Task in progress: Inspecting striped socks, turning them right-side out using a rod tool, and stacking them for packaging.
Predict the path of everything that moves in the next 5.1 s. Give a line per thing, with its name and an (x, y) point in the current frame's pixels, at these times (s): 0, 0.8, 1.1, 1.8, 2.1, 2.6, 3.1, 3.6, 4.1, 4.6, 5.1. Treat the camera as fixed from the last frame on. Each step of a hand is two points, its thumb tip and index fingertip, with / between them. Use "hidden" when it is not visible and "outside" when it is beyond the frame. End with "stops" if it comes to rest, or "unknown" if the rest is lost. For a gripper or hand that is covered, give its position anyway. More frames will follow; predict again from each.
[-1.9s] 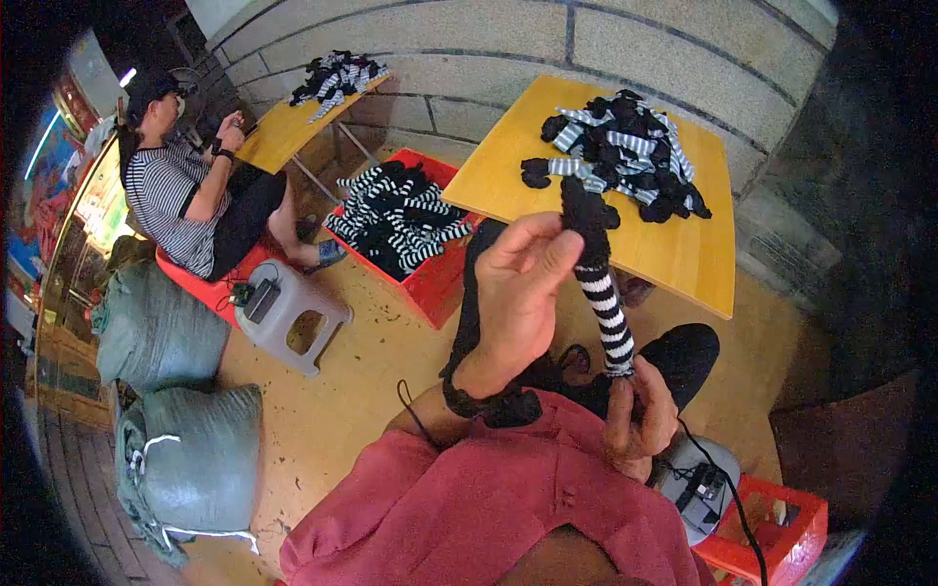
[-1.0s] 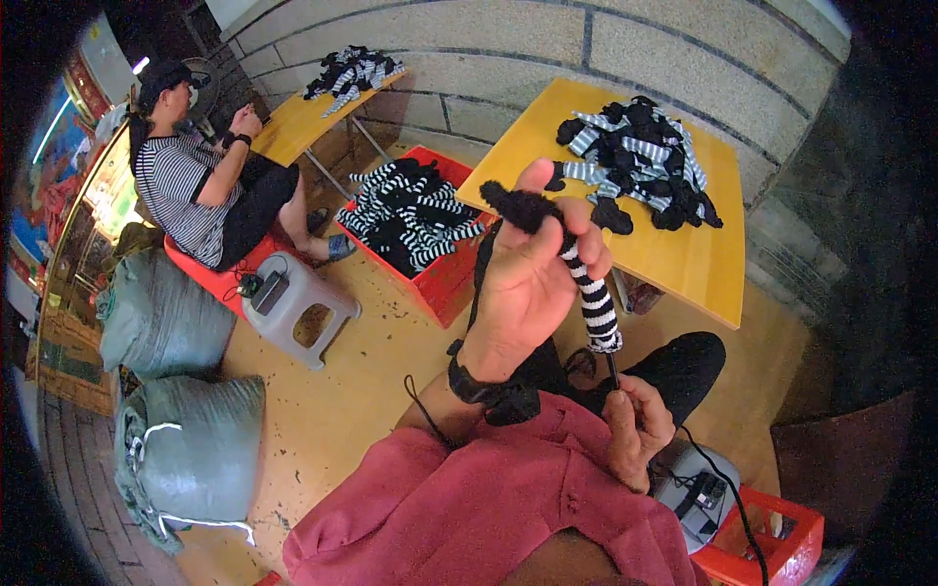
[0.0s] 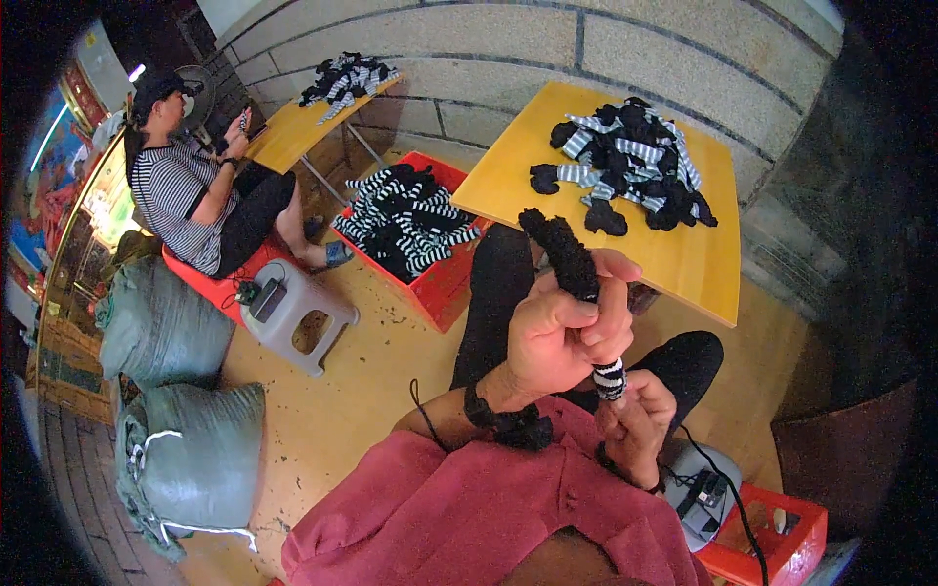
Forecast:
black-and-white striped sock with black foot: (583, 286) (581, 306) (557, 283) (576, 273) (571, 266) (592, 253) (612, 275) (691, 270) (631, 263) (615, 263) (607, 258)
left hand: (577, 310)/(629, 264) (559, 255)/(606, 244) (481, 213)/(521, 181) (541, 254)/(548, 194) (535, 246)/(576, 200) (599, 253)/(595, 202) (584, 192)/(608, 216) (616, 253)/(641, 232) (610, 239)/(624, 215) (596, 244)/(601, 214) (585, 235)/(609, 215)
right hand: (616, 393)/(617, 388) (616, 398)/(621, 392) (621, 399)/(628, 389) (630, 403)/(633, 390) (630, 403)/(631, 389) (625, 396)/(623, 386) (637, 399)/(625, 390) (663, 393)/(640, 385) (639, 398)/(626, 389) (632, 404)/(626, 392) (635, 405)/(625, 395)

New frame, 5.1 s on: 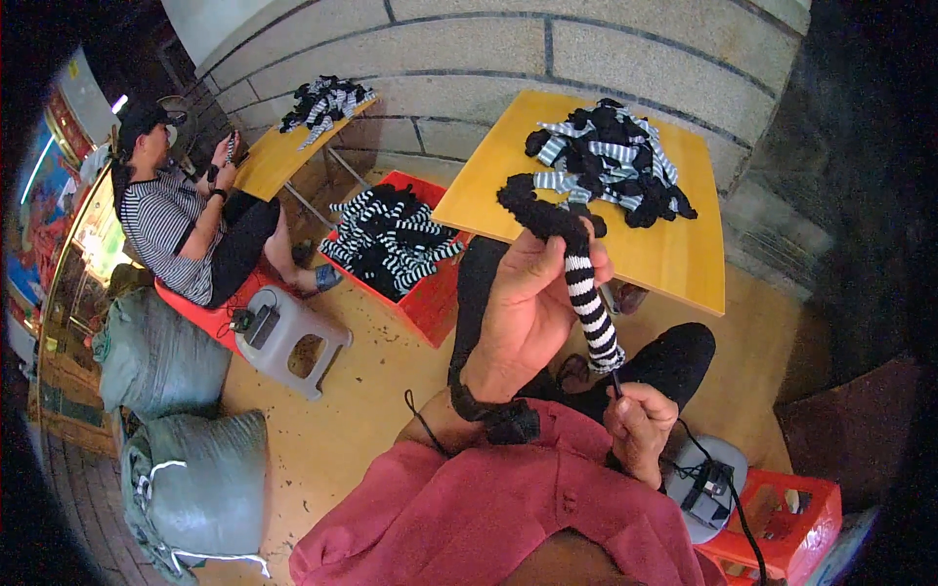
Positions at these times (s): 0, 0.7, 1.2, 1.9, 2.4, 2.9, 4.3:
black-and-white striped sock with black foot: (577, 261) (590, 271) (618, 285) (659, 306) (667, 305) (658, 303) (638, 288)
left hand: (553, 241)/(576, 219) (572, 235)/(587, 222) (594, 245)/(620, 236) (632, 234)/(647, 249) (652, 267)/(672, 252) (644, 263)/(655, 255) (646, 294)/(668, 313)
right hand: (624, 402)/(614, 393) (623, 394)/(617, 383) (637, 389)/(628, 381) (644, 387)/(628, 386) (647, 392)/(623, 396) (646, 395)/(621, 407) (635, 391)/(620, 407)

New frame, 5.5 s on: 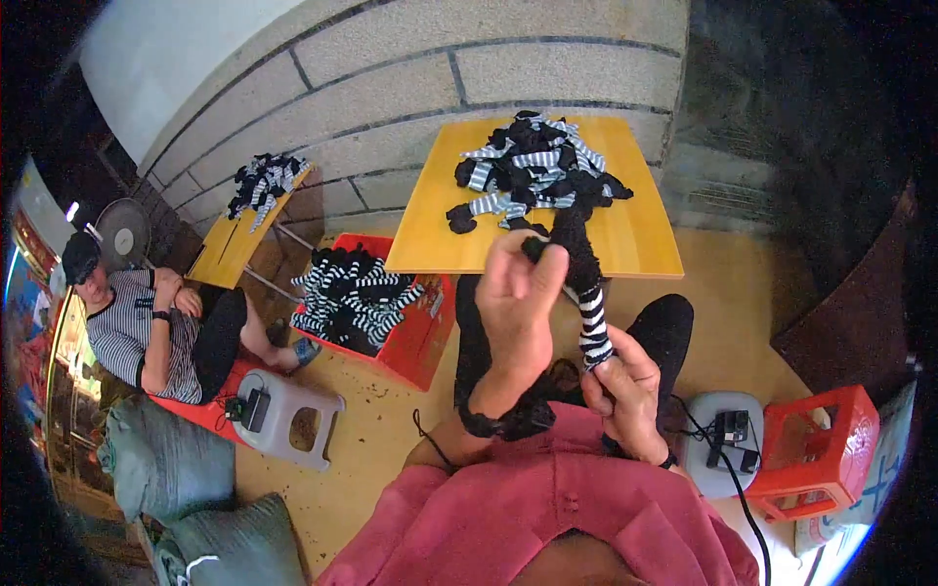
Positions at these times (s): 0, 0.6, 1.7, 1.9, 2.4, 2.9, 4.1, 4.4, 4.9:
black-and-white striped sock with black foot: (588, 286) (594, 285) (578, 291) (587, 290) (565, 292) (548, 303) (553, 281) (561, 282) (556, 288)
left hand: (552, 245)/(549, 241) (592, 313)/(582, 305) (554, 255)/(556, 242) (564, 269)/(567, 262) (512, 234)/(516, 208) (502, 246)/(518, 244) (535, 274)/(553, 260) (596, 310)/(611, 330) (522, 271)/(512, 260)
right hand: (599, 365)/(597, 329) (610, 351)/(621, 316) (611, 380)/(618, 348) (612, 372)/(612, 333) (606, 377)/(606, 343) (591, 387)/(589, 354) (598, 370)/(590, 336) (609, 357)/(600, 327) (595, 367)/(587, 346)

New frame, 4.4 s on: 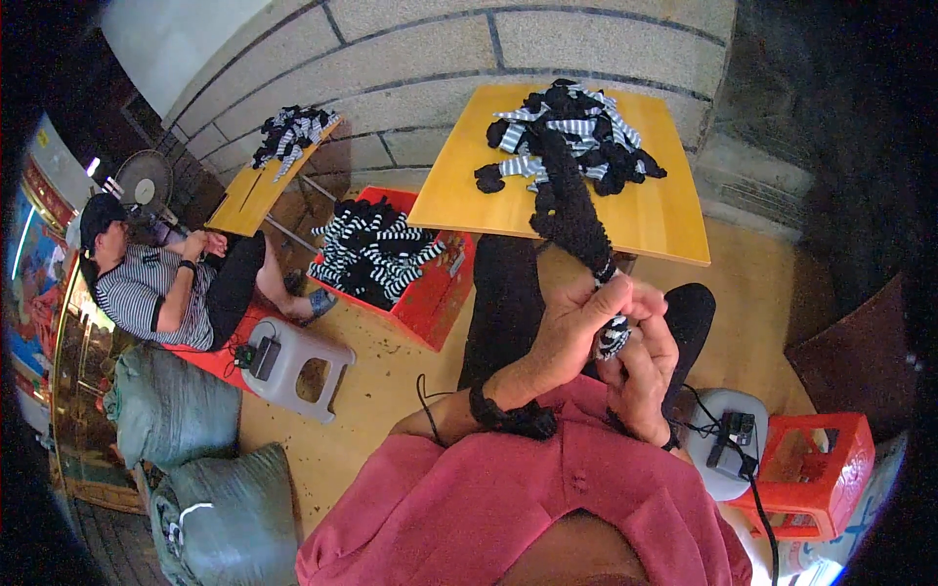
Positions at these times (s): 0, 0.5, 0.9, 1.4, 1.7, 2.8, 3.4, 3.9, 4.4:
black-and-white striped sock with black foot: (589, 246) (583, 252) (587, 257) (552, 273) (545, 286) (559, 266) (557, 262) (545, 275) (520, 271)
left hand: (622, 280)/(635, 304) (550, 229)/(541, 216) (582, 284)/(574, 272) (478, 191)/(499, 185) (480, 189)/(511, 222) (566, 266)/(596, 288) (527, 256)/(521, 234) (503, 241)/(512, 220) (463, 215)/(485, 201)
right hand: (629, 332)/(624, 300) (614, 341)/(607, 318) (612, 340)/(603, 319) (601, 352)/(590, 333) (591, 359)/(580, 338) (597, 348)/(593, 323) (592, 348)/(589, 319) (587, 355)/(588, 328) (583, 367)/(586, 331)

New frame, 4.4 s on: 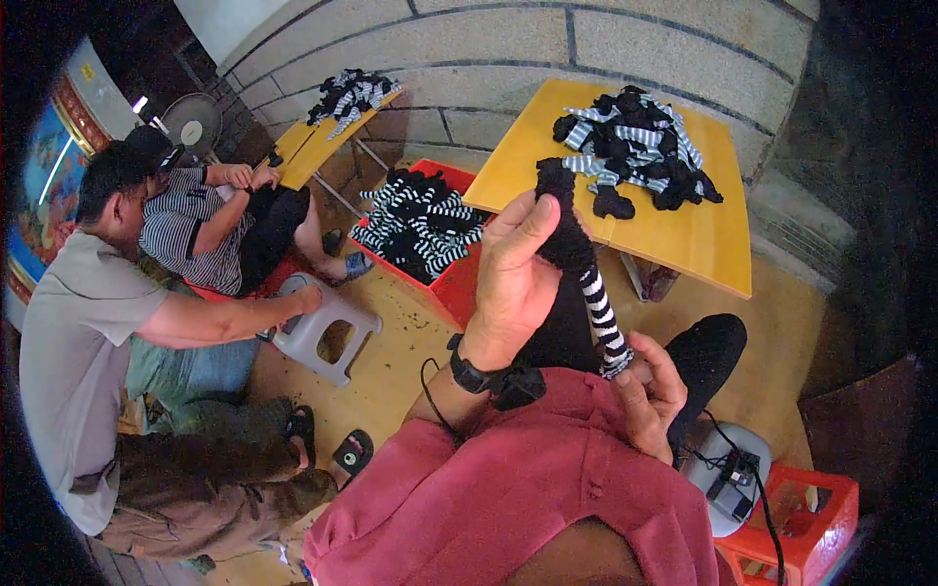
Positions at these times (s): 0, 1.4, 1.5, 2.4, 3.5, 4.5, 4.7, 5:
black-and-white striped sock with black foot: (583, 268) (578, 277) (581, 275) (605, 261) (518, 219) (616, 291) (629, 289) (635, 277)
thin black rod tool: hidden hidden hidden hidden (588, 301) (704, 232) stops
left hand: (542, 201)/(563, 193) (528, 191)/(534, 185) (533, 196)/(536, 184) (618, 278)/(617, 277) (484, 183)/(505, 188) (623, 277)/(633, 287) (629, 286)/(636, 299) (631, 267)/(630, 256)
right hand: (622, 375)/(632, 339) (620, 372)/(622, 341) (619, 370)/(623, 338) (627, 350)/(634, 312) (631, 360)/(629, 338) (659, 269)/(636, 261) (679, 252)/(657, 248) (667, 260)/(648, 258)

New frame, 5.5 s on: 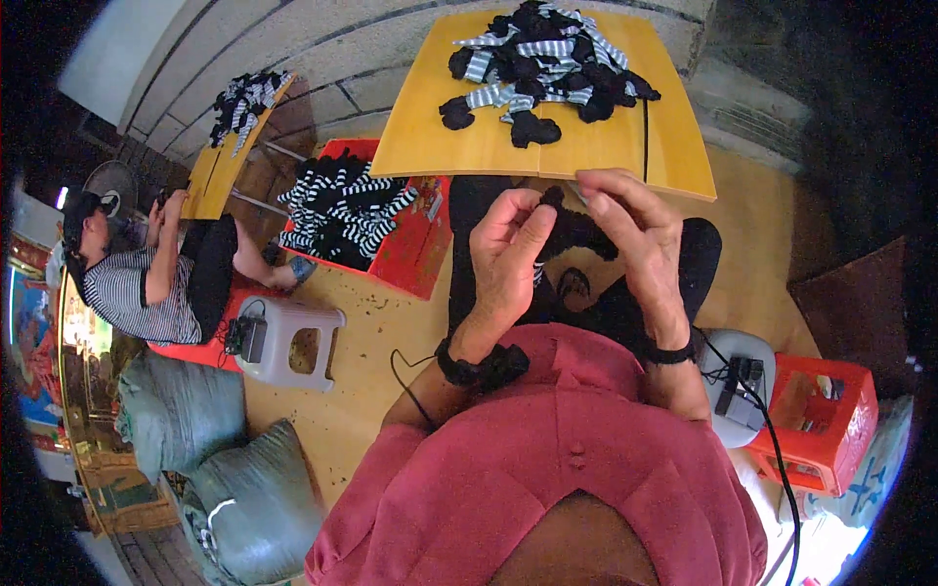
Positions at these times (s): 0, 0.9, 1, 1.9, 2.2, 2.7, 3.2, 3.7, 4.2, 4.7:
black-and-white striped sock with black foot: (567, 231) (533, 239) (520, 247) (550, 265) (554, 261) (552, 265) (549, 240) (570, 255) (590, 251) (553, 244)
left hand: (549, 211)/(547, 207) (510, 203)/(513, 196) (496, 203)/(501, 199) (553, 242)/(553, 217) (547, 232)/(548, 217) (554, 252)/(554, 229) (539, 224)/(535, 205) (553, 222)/(543, 196) (570, 239)/(561, 225) (540, 208)/(542, 193)
right hand: (594, 202)/(589, 183) (592, 243)/(589, 234) (606, 231)/(599, 228) (564, 238)/(568, 233) (574, 239)/(572, 225) (569, 238)/(573, 243) (561, 224)/(560, 216) (572, 222)/(574, 220) (614, 200)/(614, 199) (571, 248)/(562, 223)

